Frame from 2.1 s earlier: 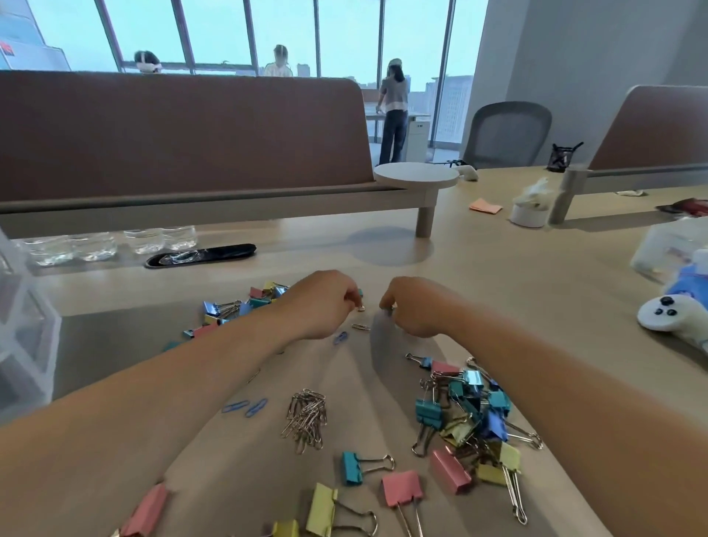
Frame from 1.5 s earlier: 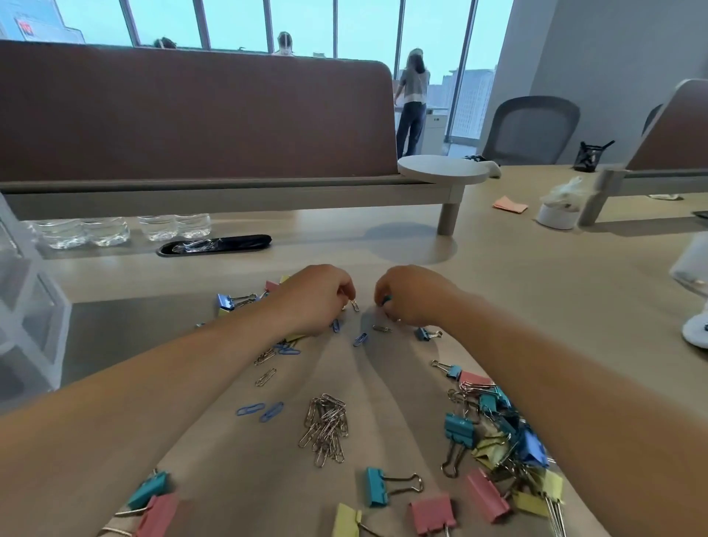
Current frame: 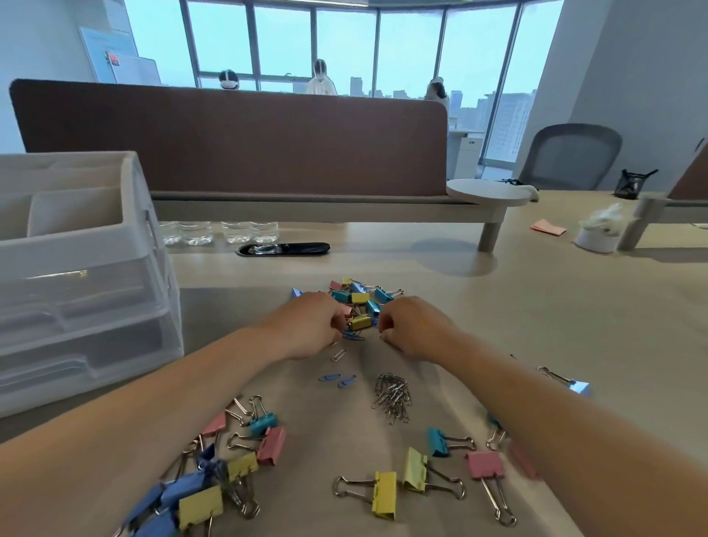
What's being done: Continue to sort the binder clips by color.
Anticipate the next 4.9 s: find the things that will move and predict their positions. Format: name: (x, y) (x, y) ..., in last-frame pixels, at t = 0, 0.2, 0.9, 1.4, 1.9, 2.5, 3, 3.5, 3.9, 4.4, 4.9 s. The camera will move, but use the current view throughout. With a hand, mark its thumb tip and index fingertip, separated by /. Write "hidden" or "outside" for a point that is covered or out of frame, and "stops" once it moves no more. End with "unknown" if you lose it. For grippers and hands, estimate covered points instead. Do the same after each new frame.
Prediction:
bunch of blue paper clips: hidden hidden hidden hidden hidden (373, 347) (377, 345) (377, 349) (375, 357) (354, 369) (357, 372)
left hand: (339, 330)/(345, 329) (345, 348)/(339, 343) (383, 366)/(378, 362) (345, 326)/(361, 320) (340, 327)/(361, 325) (351, 333)/(369, 335) (358, 338)/(370, 334) (348, 346)/(366, 351) (372, 349)/(391, 340) (317, 346)/(348, 344) (342, 386)/(328, 364)
right hand: (384, 330)/(382, 334) (373, 334)/(372, 337) (399, 336)/(399, 343) (399, 323)/(387, 321) (397, 330)/(382, 336) (401, 320)/(384, 319) (401, 339)/(377, 336) (438, 325)/(418, 319) (426, 341)/(406, 335) (377, 359)/(351, 358) (371, 355)/(363, 368)

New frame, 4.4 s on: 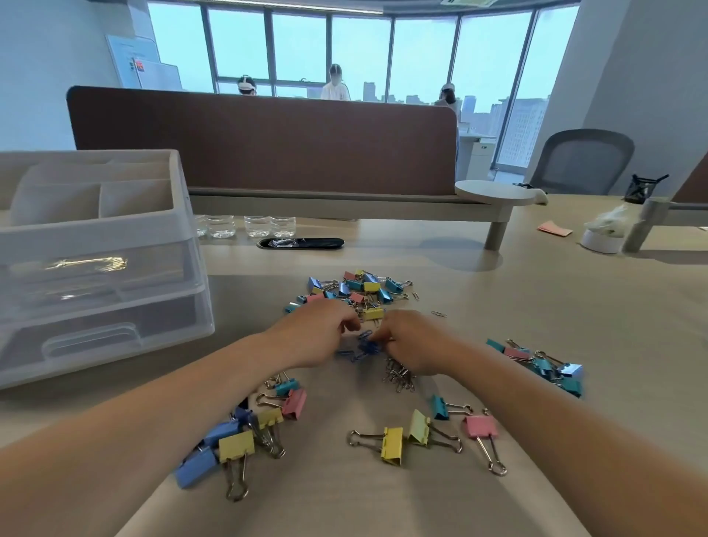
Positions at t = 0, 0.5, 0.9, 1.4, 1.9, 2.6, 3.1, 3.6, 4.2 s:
left hand: (333, 324)/(361, 324) (355, 359)/(342, 341) (361, 341)/(357, 337) (346, 296)/(356, 296) (342, 293)/(356, 292) (359, 302)/(367, 303) (376, 320)/(383, 321) (416, 336)/(421, 334) (342, 298)/(349, 289)
right hand: (387, 338)/(363, 338) (381, 335)/(373, 347) (389, 331)/(368, 330) (365, 313)/(377, 306) (377, 295)/(379, 298) (401, 311)/(401, 315) (421, 329)/(415, 330) (465, 346)/(473, 347) (391, 307)/(377, 300)

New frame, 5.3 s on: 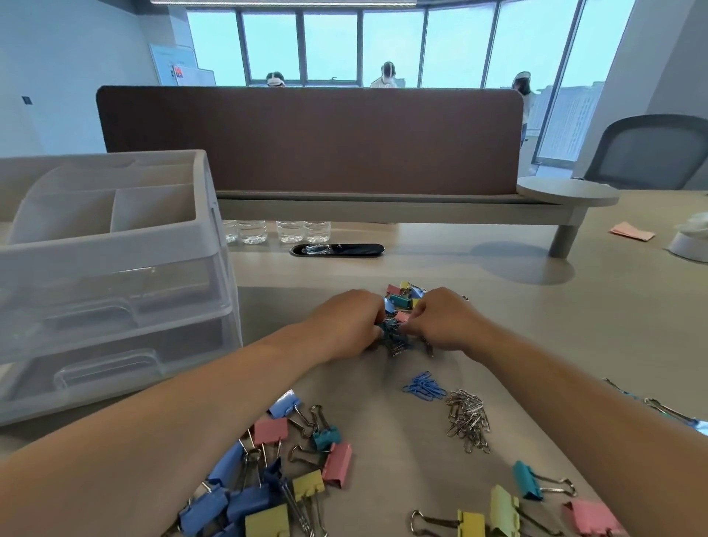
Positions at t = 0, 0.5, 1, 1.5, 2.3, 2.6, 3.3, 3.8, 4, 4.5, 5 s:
left hand: (378, 328)/(374, 322) (395, 319)/(391, 304) (392, 316)/(387, 315) (393, 341)/(379, 337) (381, 331)/(378, 335) (388, 351)/(373, 344) (375, 339)/(372, 344) (382, 339)/(374, 345) (394, 348)/(377, 347) (381, 346)/(373, 349) (439, 362)/(427, 365)
right hand: (401, 325)/(412, 330) (402, 307)/(407, 320) (422, 347)/(430, 350) (414, 342)/(422, 347) (423, 345)/(424, 347) (410, 341)/(404, 336) (407, 342)/(400, 339) (424, 333)/(429, 345) (412, 342)/(429, 348) (429, 345)/(443, 351) (473, 384)/(480, 390)

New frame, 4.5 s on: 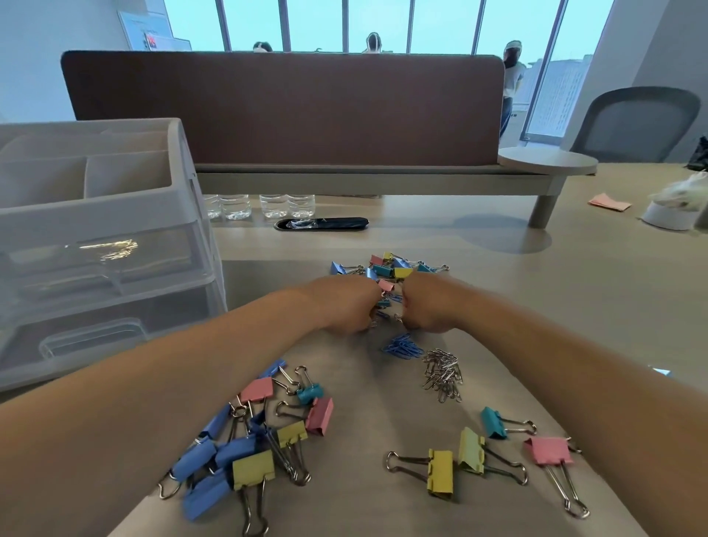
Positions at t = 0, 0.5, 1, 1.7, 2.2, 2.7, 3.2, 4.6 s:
teal binder clip: hidden hidden hidden (384, 328) (274, 424) stops
left hand: (364, 311)/(355, 314) (417, 324)/(407, 327) (439, 330)/(432, 338) (386, 331)/(390, 312) (310, 310)/(312, 321) (338, 302)/(345, 299) (362, 310)/(387, 307) (369, 313)/(403, 307)
right hand: (410, 309)/(422, 314) (449, 342)/(456, 348) (459, 342)/(456, 345) (394, 328)/(397, 329) (315, 376)/(317, 374) (397, 306)/(390, 312) (391, 305)/(382, 309) (421, 312)/(404, 308)

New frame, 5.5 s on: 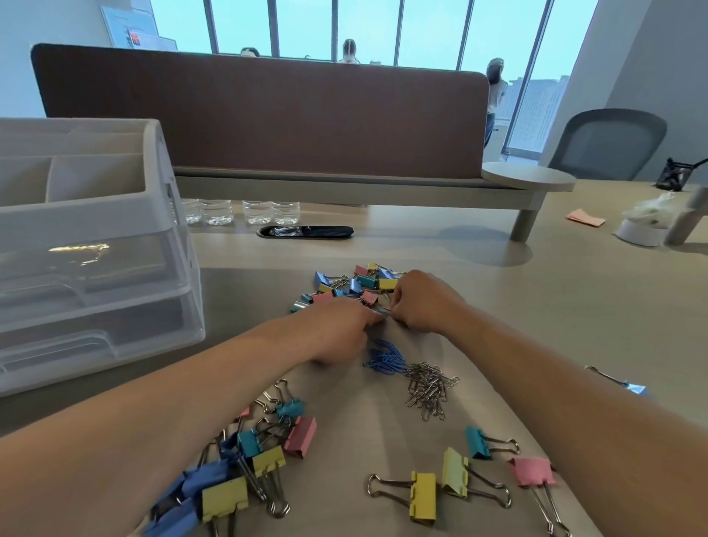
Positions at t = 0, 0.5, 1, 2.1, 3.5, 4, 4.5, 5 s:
bunch of blue paper clips: (385, 358) (385, 358) (385, 358) (383, 366) (359, 364) (358, 354) (361, 341) (357, 315)
left hand: (360, 325)/(390, 308) (361, 322)/(388, 306) (373, 339)/(395, 333) (377, 366)/(388, 353) (348, 353)/(351, 355) (344, 345)/(355, 354) (346, 339)/(353, 355) (351, 322)/(352, 329)
right hand: (397, 308)/(397, 311) (422, 320)/(420, 322) (435, 353)/(431, 355) (396, 365)/(392, 351) (365, 358)/(374, 363) (369, 356)/(372, 357) (372, 347)/(369, 352) (369, 327)/(369, 334)

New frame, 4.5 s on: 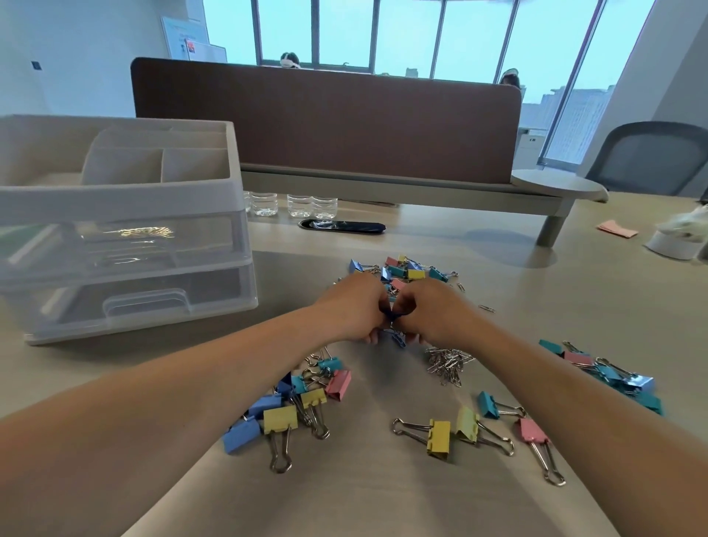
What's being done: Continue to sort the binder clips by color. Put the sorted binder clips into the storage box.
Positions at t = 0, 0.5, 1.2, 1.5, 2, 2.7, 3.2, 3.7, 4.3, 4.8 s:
bunch of blue paper clips: (391, 317) (389, 292) (175, 126) (123, 149) hidden hidden hidden hidden hidden hidden
small bunch of blue paper clips: (396, 338) (396, 338) (396, 338) (396, 338) (396, 338) (396, 338) (386, 333) (390, 331) (366, 292) (194, 167)
left hand: (378, 314)/(383, 327) (384, 296)/(385, 303) (159, 128)/(172, 142) (110, 144)/(122, 150) (117, 117)/(131, 131) (380, 333)/(367, 324) (383, 329)/(383, 331) (378, 324)/(378, 325) (357, 289)/(356, 295) (177, 153)/(176, 162)
right hand: (400, 321)/(398, 322) (399, 301)/(399, 306) (182, 137)/(175, 135) (127, 152)/(135, 166) (150, 145)/(148, 150) (401, 330)/(405, 326) (405, 328)/(410, 331) (402, 326)/(408, 332) (372, 292)/(373, 296) (188, 153)/(180, 153)

